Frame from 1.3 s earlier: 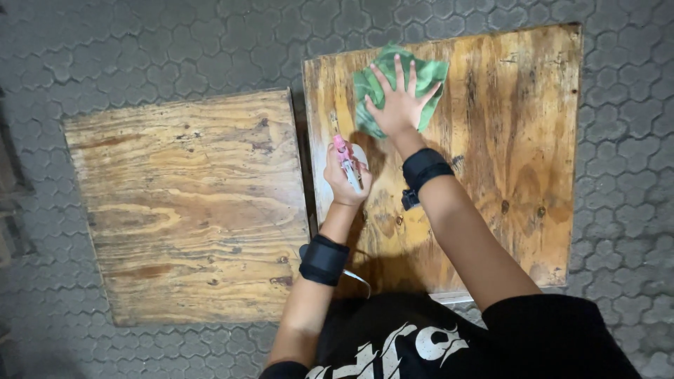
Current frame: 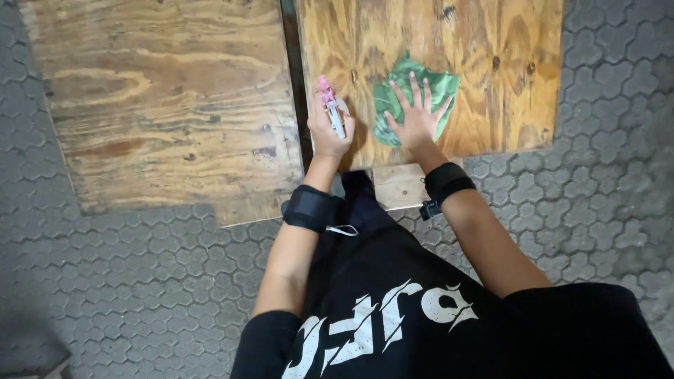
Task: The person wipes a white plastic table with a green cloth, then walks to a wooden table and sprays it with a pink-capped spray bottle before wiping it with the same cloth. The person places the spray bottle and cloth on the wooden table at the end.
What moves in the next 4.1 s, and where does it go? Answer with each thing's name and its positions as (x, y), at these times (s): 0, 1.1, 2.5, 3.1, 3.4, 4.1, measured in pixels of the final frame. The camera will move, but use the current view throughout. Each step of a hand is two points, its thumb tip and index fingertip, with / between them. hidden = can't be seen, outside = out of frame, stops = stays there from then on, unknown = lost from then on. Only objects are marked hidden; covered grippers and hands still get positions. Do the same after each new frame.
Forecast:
green cloth: (414, 102) (419, 85) (438, 102) stops
pink-capped spray bottle: (334, 114) (333, 127) (362, 124) stops
left hand: (344, 111)/(333, 91) (346, 114)/(329, 93) (264, 294)/(266, 324) (264, 337)/(273, 361) (279, 349)/(289, 367) (280, 348)/(292, 364)
right hand: (385, 115)/(392, 81) (387, 99)/(400, 62) outside outside outside outside

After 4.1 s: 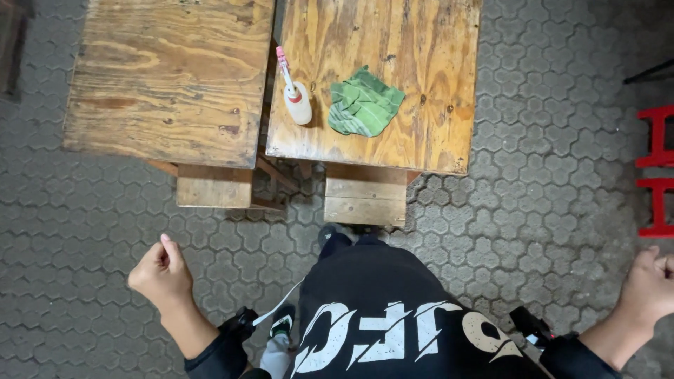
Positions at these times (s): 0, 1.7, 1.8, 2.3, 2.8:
left hand: (164, 236)/(171, 259) (157, 220)/(159, 245) (158, 218)/(160, 243) stops
right hand: (650, 257)/(648, 278) (658, 285)/(649, 289) (655, 284)/(647, 287) (653, 280)/(644, 282) (650, 278)/(645, 277)

